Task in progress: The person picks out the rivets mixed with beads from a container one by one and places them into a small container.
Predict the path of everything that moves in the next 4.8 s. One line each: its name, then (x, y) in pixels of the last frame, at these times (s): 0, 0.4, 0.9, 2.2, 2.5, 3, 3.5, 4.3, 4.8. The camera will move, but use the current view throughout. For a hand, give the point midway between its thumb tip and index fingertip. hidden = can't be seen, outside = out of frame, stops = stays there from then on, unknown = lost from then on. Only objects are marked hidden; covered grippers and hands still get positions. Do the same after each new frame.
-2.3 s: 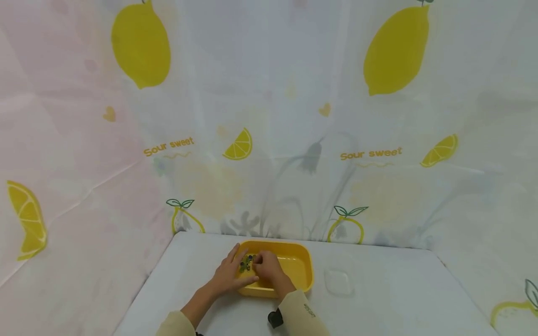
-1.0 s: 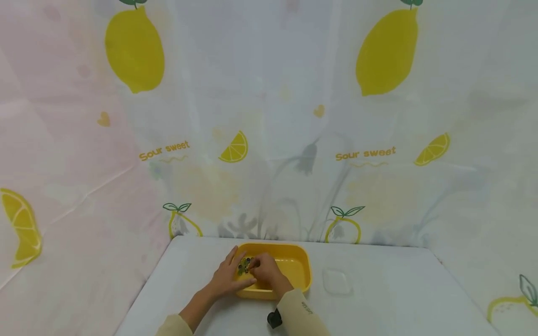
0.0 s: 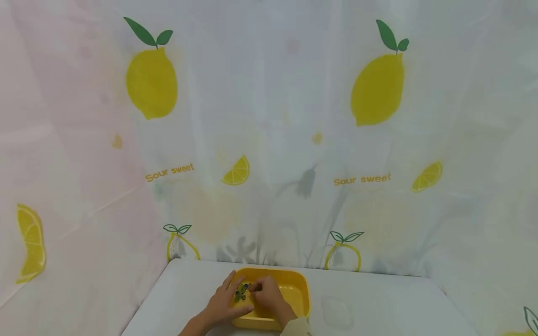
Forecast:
small silver rivet: hidden hidden (254, 291) (272, 274) (283, 273) (303, 273) (318, 279) (331, 284) (340, 285)

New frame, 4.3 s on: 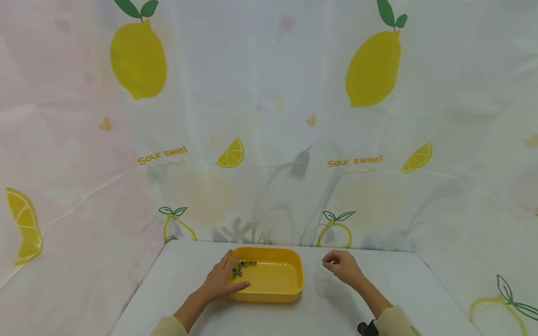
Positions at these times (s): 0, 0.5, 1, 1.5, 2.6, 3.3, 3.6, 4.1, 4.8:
small silver rivet: (324, 262) (332, 263) (336, 263) (335, 264) (333, 267) stops
right hand: (319, 265) (328, 266) (333, 266) (331, 268) (330, 270) stops

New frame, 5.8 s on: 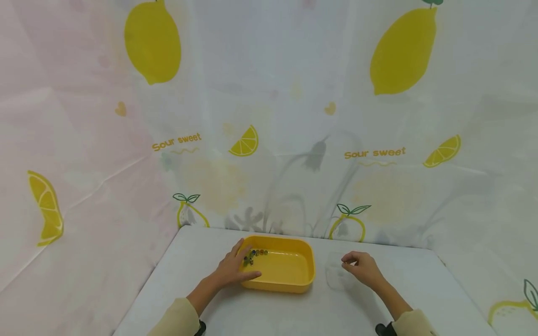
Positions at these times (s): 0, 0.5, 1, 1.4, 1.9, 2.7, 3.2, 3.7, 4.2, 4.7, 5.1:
small silver rivet: (342, 262) (342, 262) (341, 261) (341, 261) (341, 262) (334, 278) stops
right hand: (338, 265) (338, 264) (338, 264) (337, 264) (336, 264) (337, 257) (353, 243) (361, 241) (355, 238) (330, 230) (308, 233)

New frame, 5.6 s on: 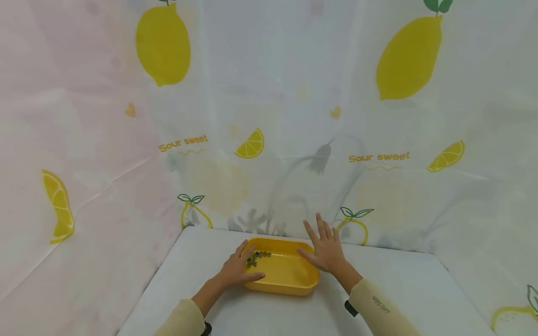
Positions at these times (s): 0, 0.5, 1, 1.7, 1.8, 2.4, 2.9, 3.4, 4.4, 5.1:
right hand: (297, 237) (285, 243) (273, 246) (260, 252) (260, 252) (257, 254) stops

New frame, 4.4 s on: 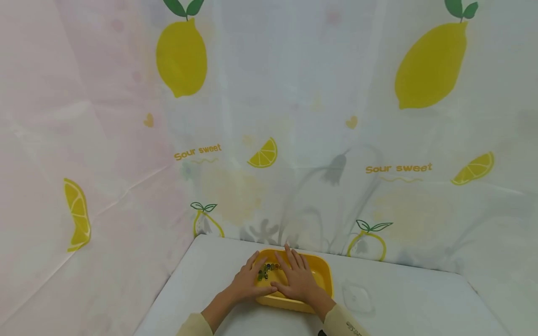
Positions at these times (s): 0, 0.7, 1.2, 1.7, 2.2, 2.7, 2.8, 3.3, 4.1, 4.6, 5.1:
right hand: (269, 268) (269, 268) (265, 267) (267, 271) (265, 269) (266, 272) (266, 272) (267, 275) (269, 277) stops

